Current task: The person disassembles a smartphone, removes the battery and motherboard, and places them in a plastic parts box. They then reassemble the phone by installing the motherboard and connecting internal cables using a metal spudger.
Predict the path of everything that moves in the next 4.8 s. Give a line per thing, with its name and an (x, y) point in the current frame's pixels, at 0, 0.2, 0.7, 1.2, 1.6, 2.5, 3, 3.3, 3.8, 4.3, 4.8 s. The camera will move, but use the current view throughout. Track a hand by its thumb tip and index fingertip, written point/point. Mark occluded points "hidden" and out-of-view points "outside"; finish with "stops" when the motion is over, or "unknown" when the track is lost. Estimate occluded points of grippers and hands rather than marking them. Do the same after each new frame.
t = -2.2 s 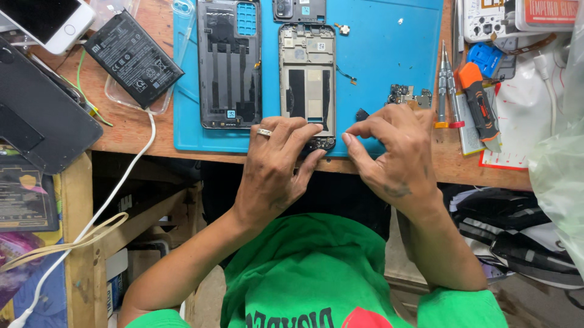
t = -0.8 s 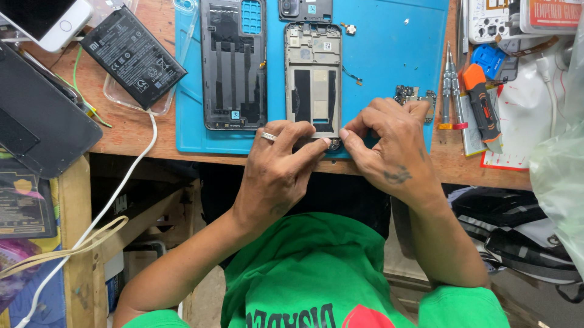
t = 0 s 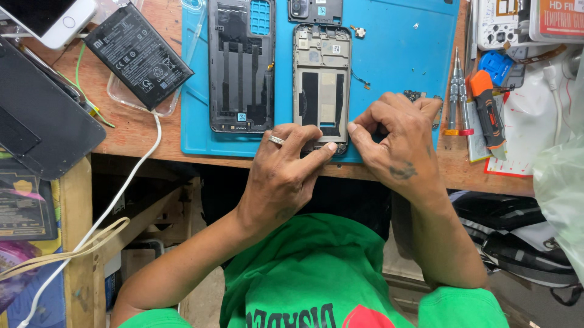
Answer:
silver phone midframe: (322, 88) (322, 89) (322, 89) (319, 90) (319, 90) (319, 95) (321, 97) (315, 97) (315, 96) (327, 112) (330, 110)
thin black flex cable: (360, 80) (360, 80) (360, 80) (360, 80) (360, 80) (360, 80) (360, 80) (358, 80) (363, 72) (349, 70) (334, 67)
left hand: (320, 162)/(333, 146) (320, 162)/(333, 146) (319, 163)/(333, 146) (317, 164)/(332, 147) (319, 164)/(331, 147) (326, 162)/(325, 149) (321, 165)/(319, 158) (315, 156)/(314, 150) (298, 114)/(291, 85) (299, 103)/(289, 69) (328, 77)/(320, 63)
right hand: (352, 127)/(360, 133) (352, 119)/(362, 124) (352, 101)/(363, 104) (351, 116)/(363, 122) (352, 86)/(366, 91) (382, 133)/(393, 118) (379, 98)/(383, 91) (370, 87)/(370, 79) (376, 79)/(380, 77) (376, 71)/(380, 71) (351, 59)/(347, 56)

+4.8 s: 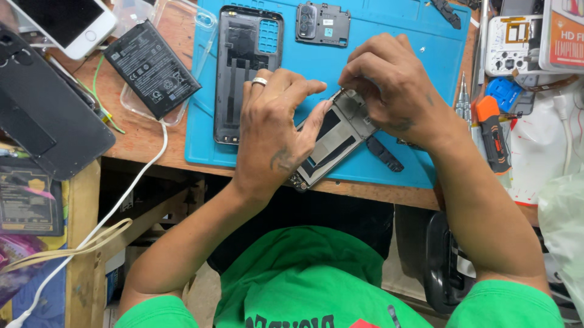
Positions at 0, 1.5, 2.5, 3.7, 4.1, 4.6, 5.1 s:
left hand: (328, 106)/(321, 91) (329, 101)/(318, 105) (332, 96)/(325, 97) (335, 92)/(324, 94) (334, 89)/(324, 94) (330, 90)/(323, 91) (281, 91)/(284, 82)
right hand: (355, 85)/(349, 84) (336, 97)/(346, 79) (339, 91)/(343, 75) (341, 87)/(341, 73) (473, 80)/(473, 61) (493, 136)/(500, 129) (489, 91)/(493, 85)

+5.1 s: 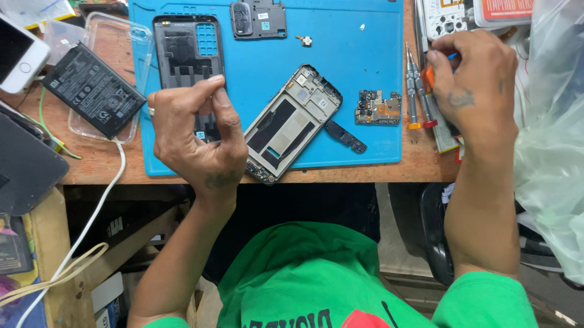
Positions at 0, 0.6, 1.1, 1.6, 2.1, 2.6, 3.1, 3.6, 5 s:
metal tweezers: hidden hidden hidden outside (492, 111) (356, 68) (346, 77) (344, 78) (347, 69)
left hand: (223, 90)/(221, 80) (223, 95)/(222, 84) (263, 101)/(259, 88) (277, 96)/(274, 77) (366, 185)/(370, 183) (299, 160)/(300, 147) (280, 86)/(276, 82) stops
right hand: (436, 57)/(439, 51) (429, 35)/(429, 36) (442, 43)/(428, 28) (446, 10)/(434, 25) (506, 116)/(486, 108) (321, 83)/(335, 66) (317, 86)/(328, 73) (314, 86)/(325, 73) (312, 82)/(324, 68)

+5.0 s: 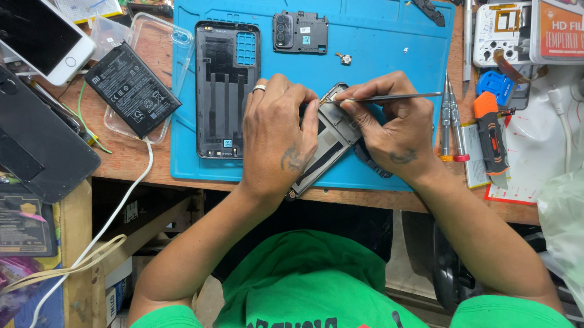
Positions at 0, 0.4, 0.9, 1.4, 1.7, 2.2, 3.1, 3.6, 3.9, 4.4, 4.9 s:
silver phone midframe: (322, 141) (323, 141) (323, 141) (323, 142) (323, 142) (321, 142) (320, 143) (314, 158) (311, 160) (316, 157) (311, 154)
metal tweezers: (385, 97) (383, 99) (381, 100) (381, 99) (380, 99) (388, 111) (512, 74) (539, 77) (388, 69) (358, 59) (360, 93)
small silver component with flex tab: (346, 58) (346, 58) (346, 58) (346, 58) (346, 58) (346, 58) (346, 58) (346, 58) (346, 58) (342, 64) (346, 99)
left hand: (316, 103)/(311, 105) (315, 104)/(309, 105) (311, 102)/(309, 101) (314, 111)/(308, 108) (313, 110)/(308, 109) (312, 117)/(306, 101) (310, 117)/(307, 96) (293, 133)/(288, 96) (291, 134)/(286, 95) (296, 135)/(287, 92) (288, 146)/(273, 95)
right hand: (347, 105)/(362, 94) (344, 106)/(359, 97) (343, 105)/(357, 97) (344, 105)/(358, 97) (344, 106)/(358, 96) (355, 98)/(353, 84) (460, 63)/(450, 52) (491, 61)/(461, 63) (382, 69)/(377, 63) (348, 65)/(351, 55) (350, 98)/(349, 85)

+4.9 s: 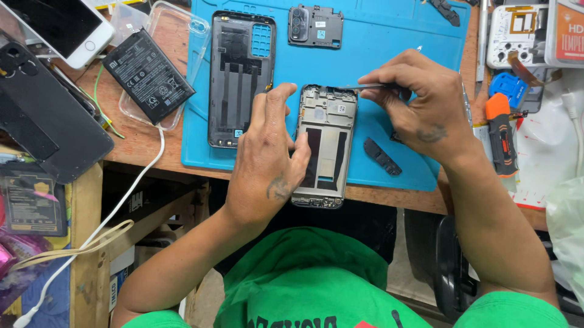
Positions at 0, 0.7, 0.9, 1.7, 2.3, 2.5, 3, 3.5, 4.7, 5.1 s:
metal tweezers: (376, 87) (369, 84) (367, 89) (380, 84) (363, 79) (409, 42) (409, 40) (407, 42) (428, 34) (438, 50)
small silver component with flex tab: (362, 92) (358, 90) (359, 90) (362, 89) (350, 91) (339, 92) hidden hidden hidden (349, 96)
left hand: (301, 136)/(290, 84) (301, 102)/(302, 83) (309, 102)/(310, 87) (332, 110)/(330, 104) (345, 91)/(345, 87) (334, 95)/(331, 95) (339, 83)/(330, 87) (339, 85)/(331, 88) (339, 94)/(336, 98) (337, 97)/(336, 97)
right hand: (365, 91)/(365, 78) (367, 90)/(364, 78) (363, 94)/(361, 81) (370, 94)/(372, 81) (360, 100)/(358, 93) (395, 66)/(396, 60) (396, 61)/(398, 53) (395, 62)/(396, 56) (415, 49)/(406, 52) (396, 69)/(403, 65)

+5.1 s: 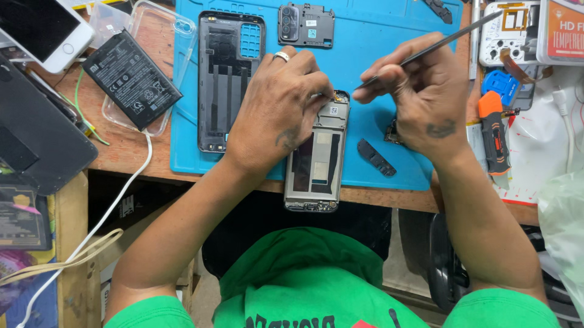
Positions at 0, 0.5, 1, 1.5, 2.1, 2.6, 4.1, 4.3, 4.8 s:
metal tweezers: (427, 50) (410, 64) (405, 73) (403, 73) (404, 72) (404, 72) (404, 69) (403, 72) (405, 64)
left hand: (326, 99)/(326, 99) (319, 96)/(325, 95) (317, 104)/(322, 102) (317, 102)/(329, 98) (318, 102)/(329, 98) (321, 106)/(334, 97) (313, 97)/(333, 79) (314, 96)/(332, 78) (317, 102)/(324, 101)
right hand: (384, 70)/(392, 66) (366, 86)/(385, 71) (363, 92)/(377, 80) (361, 92)/(375, 80) (362, 91)/(376, 81) (362, 91)/(377, 82) (358, 89)/(373, 80) (359, 92)/(374, 82) (363, 84)/(380, 73)

